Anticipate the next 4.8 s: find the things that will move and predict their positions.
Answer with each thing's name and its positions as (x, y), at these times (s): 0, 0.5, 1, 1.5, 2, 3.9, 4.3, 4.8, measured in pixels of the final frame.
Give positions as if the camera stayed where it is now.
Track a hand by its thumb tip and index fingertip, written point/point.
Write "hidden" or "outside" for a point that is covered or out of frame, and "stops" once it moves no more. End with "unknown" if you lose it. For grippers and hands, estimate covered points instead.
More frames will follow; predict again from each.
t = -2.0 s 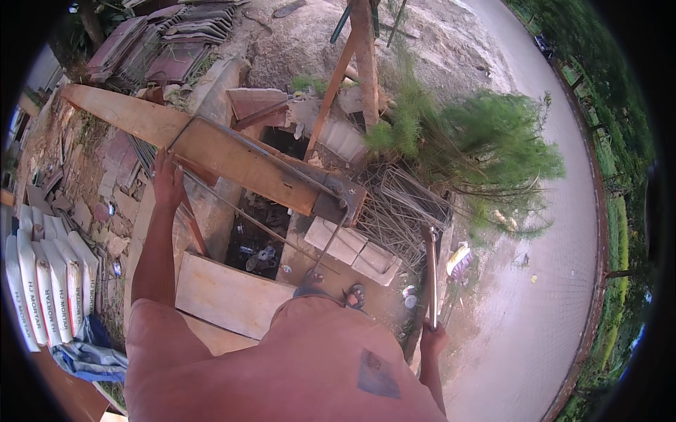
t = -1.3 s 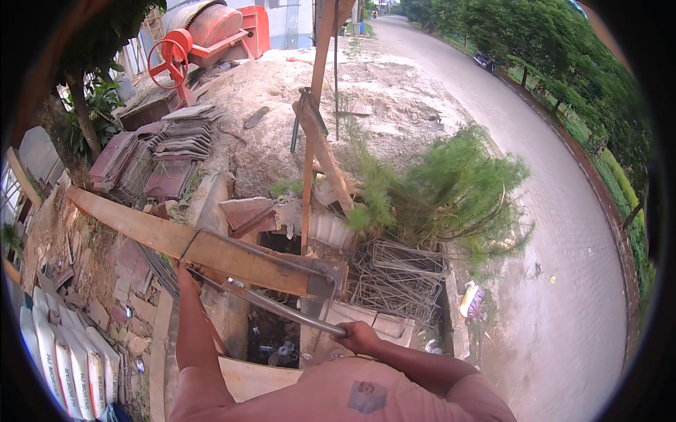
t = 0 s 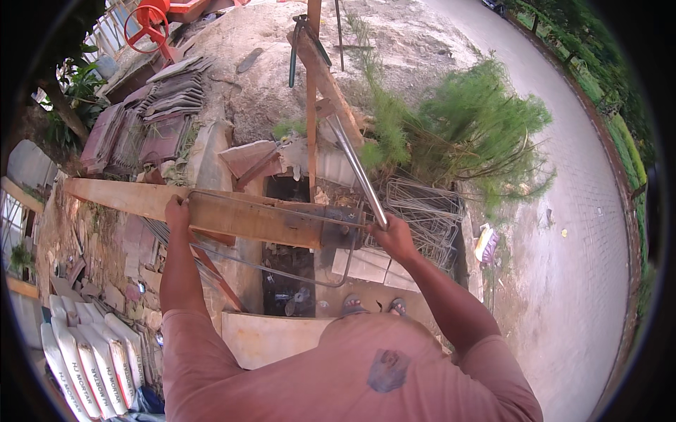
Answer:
metal rebar bending wrench with chrome handle: (354, 164) (359, 171) (377, 181) (432, 213) (405, 178) (418, 219) (415, 215) (425, 216)
bent rectangular rebar stirrup: (272, 234) (275, 233) (283, 246) (289, 243) (290, 244) (275, 254) (280, 250) (285, 243)
left hand: (186, 201)/(182, 201) (190, 201)/(184, 199) (209, 201)/(189, 197) (213, 201)/(189, 197) (212, 201)/(189, 196) (200, 209)/(183, 196) unknown
right hand: (369, 228)/(376, 225) (370, 232)/(379, 234) (398, 242)/(406, 243) (460, 201)/(464, 200) (412, 151)/(412, 148) (474, 185)/(474, 185) (471, 197)/(471, 197) (460, 187)/(469, 189)

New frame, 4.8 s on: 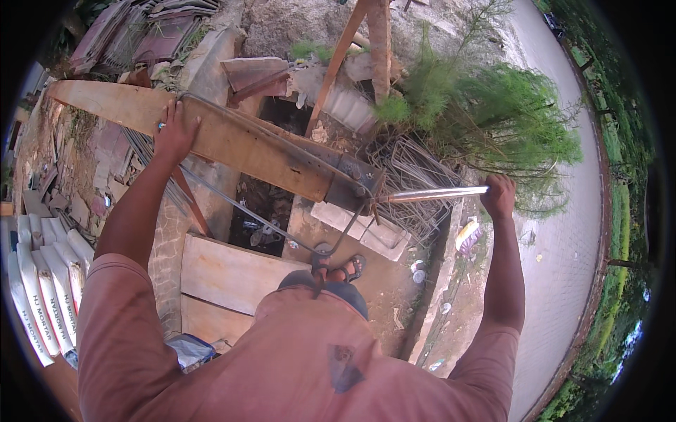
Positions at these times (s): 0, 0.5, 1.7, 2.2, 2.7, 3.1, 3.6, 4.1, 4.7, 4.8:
metal rebar bending wrench with chrome handle: (435, 194) (427, 197) (439, 219) (405, 212) (476, 154) (395, 106) (347, 112) (327, 115) (344, 119) (351, 128)
bent rectangular rebar stirrup: (275, 177) (268, 177) (272, 172) (265, 171) (346, 200) (289, 198) (272, 229) (272, 237) (293, 243) (293, 242)
left hand: (196, 120)/(178, 102) (193, 117)/(175, 99) (197, 122)/(183, 100) (268, 226)/(264, 212) (325, 159)/(309, 153) (277, 167)/(264, 164) (255, 202)/(249, 196) (259, 181)/(254, 192) (272, 195)/(269, 205) (271, 195)/(268, 206)
right hand: (482, 180)/(490, 187) (483, 199)/(487, 204) (429, 270)/(434, 276) (416, 264)/(424, 271) (458, 236)/(463, 223) (408, 204)/(418, 179) (374, 198)/(377, 184) (353, 177)/(363, 171) (359, 176)/(368, 168) (360, 178)/(368, 172)

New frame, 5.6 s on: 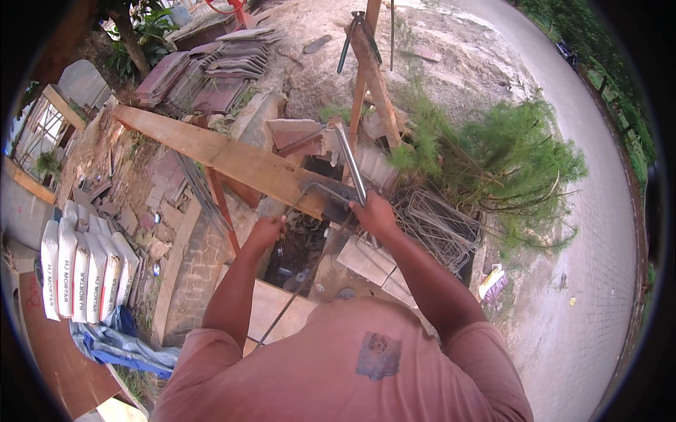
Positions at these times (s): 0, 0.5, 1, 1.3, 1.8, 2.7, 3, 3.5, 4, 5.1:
metal rebar bending wrench with chrome handle: (352, 166) (376, 158) (418, 232) (400, 228) (401, 249) (350, 253) (365, 251) (413, 245) (379, 133) (431, 212)
bent rectangular rebar stirrup: (296, 258) (294, 256) (296, 258) (293, 255) (290, 256) (288, 253) (283, 251) (287, 255) (289, 265) (292, 261)
right hand: (353, 205)/(362, 203) (372, 202)/(383, 206) (413, 265)/(420, 264) (402, 259)/(415, 265) (389, 264)/(393, 278) (354, 261)/(356, 273) (362, 258)/(368, 270) (412, 252)/(425, 252) (352, 152)/(353, 146) (434, 214)/(437, 210)

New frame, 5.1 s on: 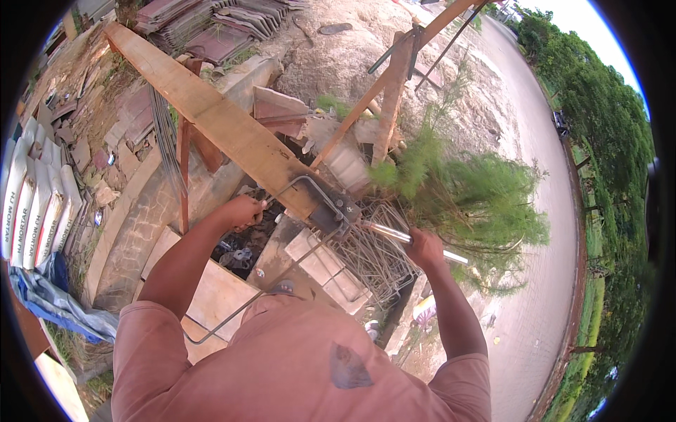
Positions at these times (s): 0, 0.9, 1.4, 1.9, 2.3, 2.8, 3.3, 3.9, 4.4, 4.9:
metal rebar bending wrench with chrome handle: (407, 238) (403, 204) (396, 203) (393, 199) (386, 193) (379, 251) (383, 259) (377, 249) (364, 269) (364, 262)
bent rectangular rebar stirrup: (259, 253) (263, 252) (260, 253) (259, 252) (246, 246) (251, 238) (252, 242) (242, 238) stops
left hand: (268, 201)/(255, 219) (268, 203)/(258, 222) (266, 202)/(255, 223) (260, 199)/(248, 215) (249, 194)/(239, 208) (257, 185)/(247, 198) (270, 184)/(259, 197) (400, 297)/(420, 281) (376, 318)/(381, 313) (377, 314)/(380, 309)
right hand: (409, 242)/(412, 239) (407, 207)/(405, 200) (399, 207)/(399, 200) (422, 193)/(424, 190) (422, 186)/(425, 185) (410, 288)/(415, 291) (401, 299)/(414, 302) (402, 301)/(414, 301) (382, 331)/(386, 332) (384, 320)/(390, 324)

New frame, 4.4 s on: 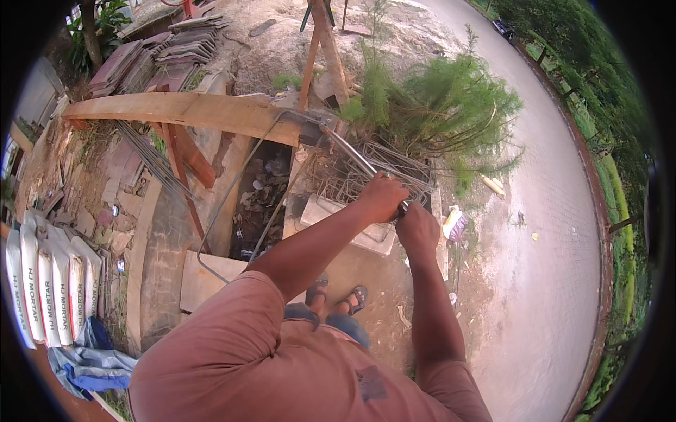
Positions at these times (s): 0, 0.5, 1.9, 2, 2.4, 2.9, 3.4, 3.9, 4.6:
metal rebar bending wrench with chrome handle: (362, 164) (362, 164) (414, 180) (424, 208) (444, 316) (447, 320) (452, 326) (429, 272) (370, 221)
bent rectangular rebar stirrup: (251, 195) (251, 195) (271, 185) (287, 183) (342, 240) (382, 231) (407, 168) (407, 168) hidden
left hand: (396, 205)/(399, 199) (398, 206)/(398, 202) (250, 226)/(246, 235) (273, 229)/(263, 237) (332, 250)/(318, 255) (384, 221)/(372, 220) (395, 170)/(390, 151) (328, 284)/(310, 278) (287, 323)/(284, 329)
right hand: (407, 212)/(412, 213) (406, 208)/(414, 210) (425, 222)/(430, 224) (431, 246)/(436, 248) (449, 332)/(451, 331) (447, 337)/(450, 340) (449, 349)/(451, 351) (444, 296)/(448, 294) (414, 246)/(422, 242)

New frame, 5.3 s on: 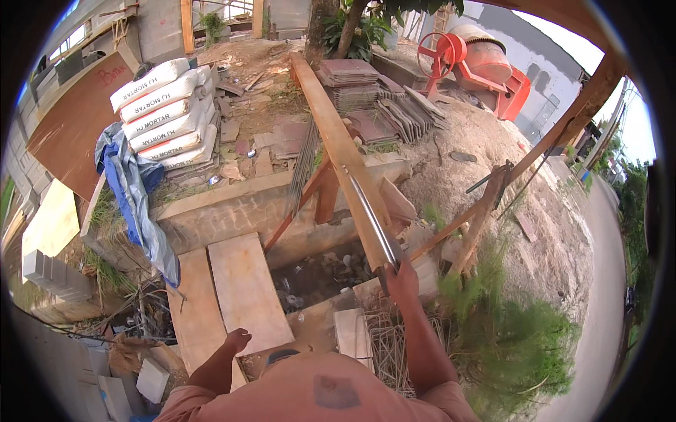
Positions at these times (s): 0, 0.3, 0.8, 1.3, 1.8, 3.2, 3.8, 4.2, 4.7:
metal rebar bending wrench with chrome handle: (371, 216) (368, 195) (359, 160) (368, 167) (374, 170) (359, 168) (361, 173) (358, 167) (374, 192)
straight steel rebar rod: hidden hidden hidden hidden hidden (258, 191) (285, 159) (287, 155) (331, 162)
left hand: (252, 336)/(247, 334) (248, 352)/(244, 351) (273, 311)/(269, 312) (295, 255)/(292, 256) (291, 227)/(288, 231) (244, 263)/(246, 274) (263, 229)/(266, 236) (268, 213)/(272, 220) (331, 205)/(337, 210)
right hand: (388, 267)/(398, 262) (387, 229)/(391, 212) (368, 195)/(371, 181) (368, 207)/(377, 190) (369, 210)/(381, 194) (356, 205)/(368, 186) (355, 206)/(370, 188) (364, 194)/(373, 186) (376, 232)/(382, 233)

